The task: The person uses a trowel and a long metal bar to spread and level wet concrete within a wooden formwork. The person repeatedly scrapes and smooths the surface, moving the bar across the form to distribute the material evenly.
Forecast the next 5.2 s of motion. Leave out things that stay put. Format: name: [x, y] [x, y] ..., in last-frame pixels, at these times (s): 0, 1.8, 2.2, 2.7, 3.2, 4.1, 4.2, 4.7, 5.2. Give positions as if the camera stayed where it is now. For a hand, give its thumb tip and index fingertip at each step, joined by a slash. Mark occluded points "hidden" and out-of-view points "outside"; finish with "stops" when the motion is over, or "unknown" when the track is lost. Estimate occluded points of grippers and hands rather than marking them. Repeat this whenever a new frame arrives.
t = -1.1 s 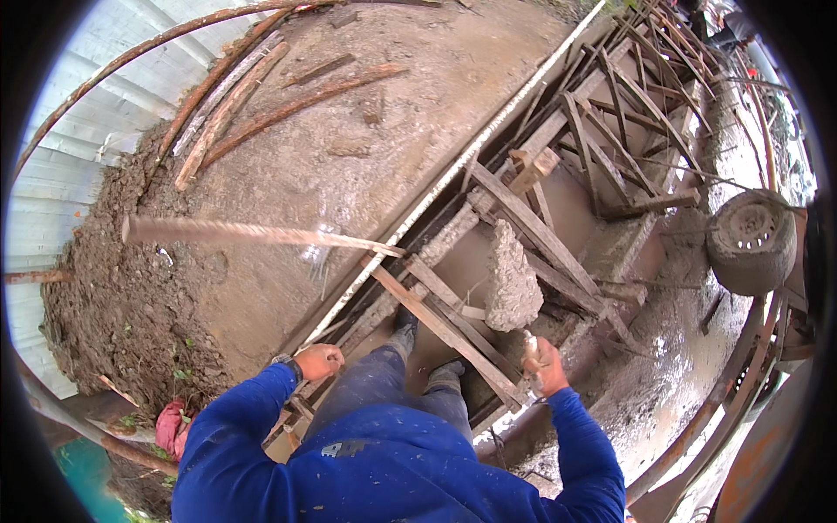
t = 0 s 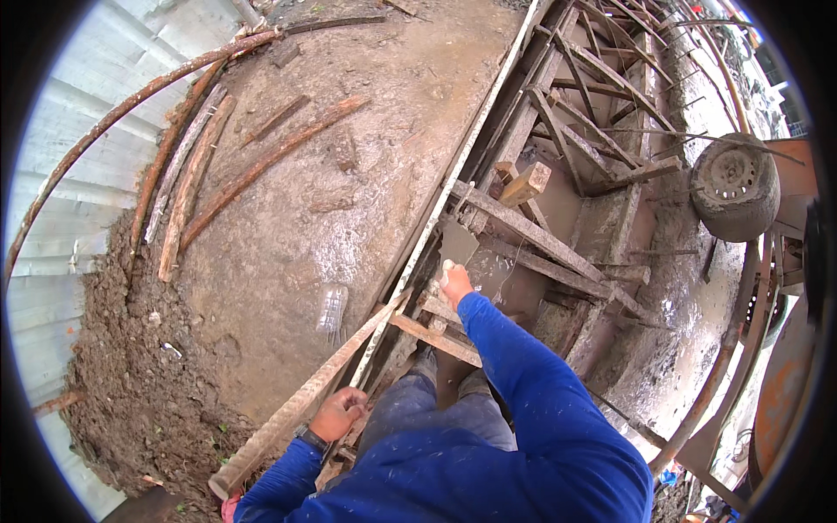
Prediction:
metal trowel with wooden handle: [456, 250] [504, 342] [503, 343] [502, 346] [523, 355] [546, 358] [570, 368] [659, 394] [606, 351]
long cement-coated bar: [314, 390] [344, 388] [322, 426] [324, 369] [324, 347] [333, 359] [337, 352] [363, 315] [347, 294]
left hand: [361, 408]/[363, 397] [370, 359]/[377, 359] [349, 387]/[369, 386] [364, 340]/[378, 344] [366, 324]/[363, 340] [368, 328]/[377, 334] [358, 321]/[367, 331] [346, 294]/[356, 288] [306, 291]/[311, 290]
right hand: [440, 273]/[440, 275] [515, 386]/[518, 362] [517, 386]/[519, 363] [516, 388]/[521, 367] [526, 393]/[536, 374] [552, 385]/[553, 386] [571, 394]/[570, 395] [655, 414]/[653, 413] [596, 373]/[598, 367]

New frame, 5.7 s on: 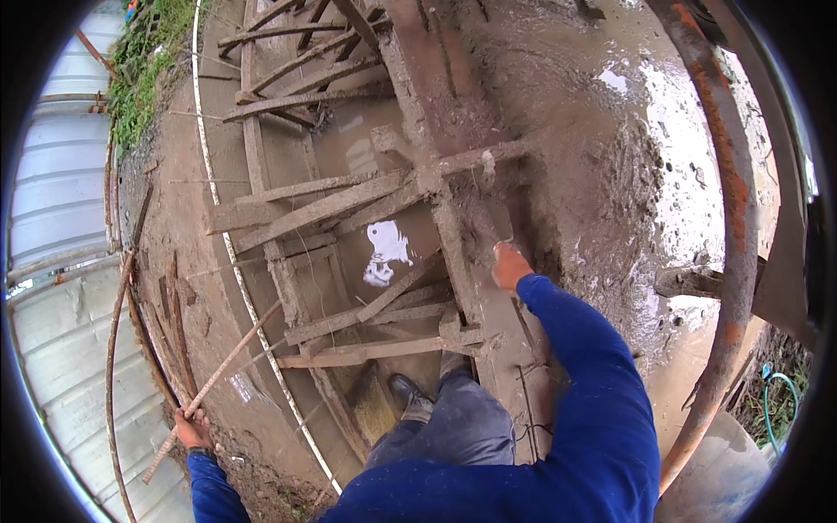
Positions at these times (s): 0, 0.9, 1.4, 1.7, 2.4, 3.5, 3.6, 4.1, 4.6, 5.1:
metal trowel with wooden handle: [496, 229] [481, 220] [484, 225] [486, 225] [494, 231] [448, 246] [419, 251] [295, 310] [280, 320] [295, 309]
long cement-coated bar: [212, 382] [209, 383] [210, 388] [211, 389] [209, 389] [211, 407] [211, 410] [208, 437] stops
left hand: [175, 408]/[184, 404] [170, 412]/[179, 411] [172, 416]/[181, 415] [173, 416]/[182, 415] [174, 414]/[182, 411] [201, 408]/[207, 403] [203, 407]/[209, 404] [200, 411]/[203, 408] [198, 409]/[195, 407] [198, 411]/[194, 409]
right hand: [499, 266]/[502, 248] [489, 253]/[497, 243] [494, 260]/[498, 252] [497, 259]/[501, 249] [516, 277]/[520, 264] [522, 291]/[523, 271] [496, 295]/[497, 274] [337, 344]/[338, 336] [312, 358]/[311, 350] [322, 346]/[325, 336]

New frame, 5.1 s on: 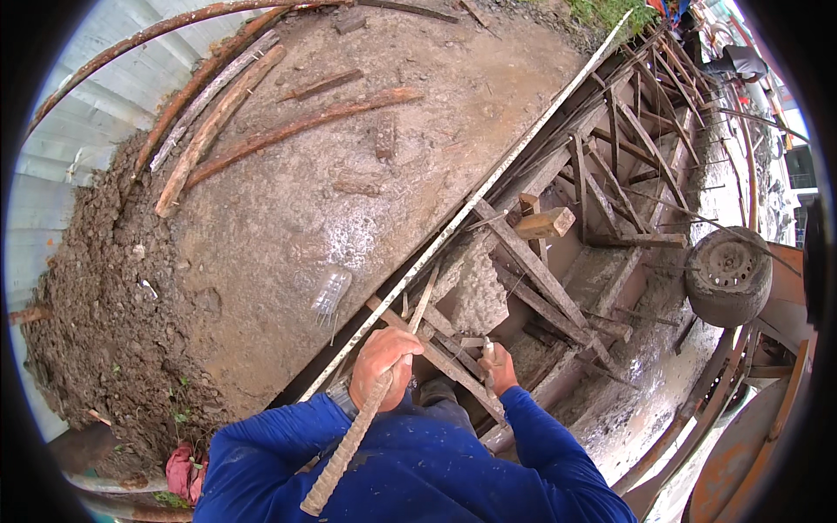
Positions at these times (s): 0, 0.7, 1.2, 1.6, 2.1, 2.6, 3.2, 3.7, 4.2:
metal trowel with wooden handle: [480, 311] [492, 304] [509, 232] [508, 215] [532, 275] [521, 332] [510, 349] [499, 358] [489, 353]
long cement-coated bar: [379, 386] [378, 385] [371, 387] [373, 394] [357, 327] [389, 347] [352, 320] [401, 345] [382, 390]
left hand: [411, 352]/[418, 351] [407, 353]/[416, 352] [403, 355]/[412, 353] [403, 359]/[412, 355] [404, 303]/[419, 297] [422, 326]/[432, 327] [402, 317]/[406, 323] [421, 333]/[425, 333] [403, 360]/[407, 361]
right hand: [481, 362]/[485, 355] [489, 354]/[490, 350] [508, 243]/[506, 248] [491, 237]/[495, 227] [520, 323]/[531, 293] [515, 375]/[523, 346] [508, 397]/[515, 369] [502, 408]/[507, 379] [497, 403]/[500, 377]

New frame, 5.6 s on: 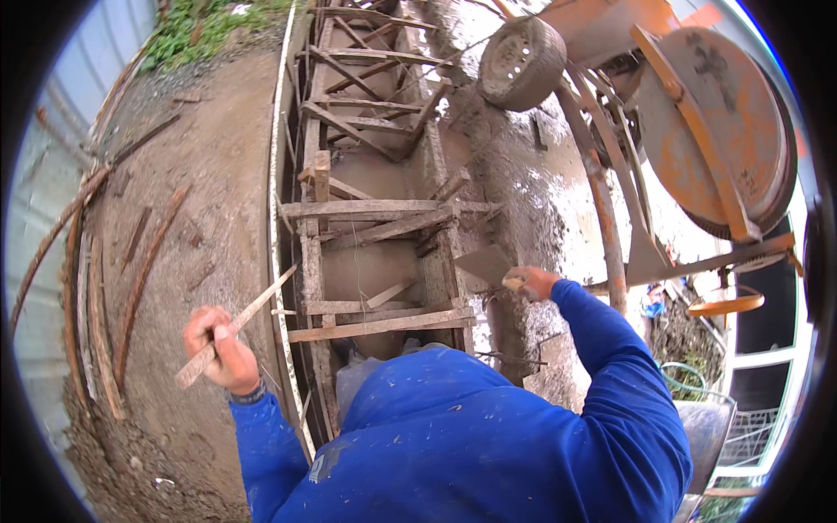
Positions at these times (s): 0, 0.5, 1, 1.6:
metal trowel with wooden handle: [492, 269] [519, 245] [474, 248] [462, 254]
long cement-coated bar: [237, 326] [272, 285] [242, 300] [224, 305]
left hand: [219, 325]/[214, 313] [202, 285]/[205, 271] [138, 325]/[146, 318] [115, 326]/[127, 318]
right hand: [511, 289]/[506, 282] [533, 269]/[528, 257] [484, 277]/[482, 259] [466, 274]/[464, 265]

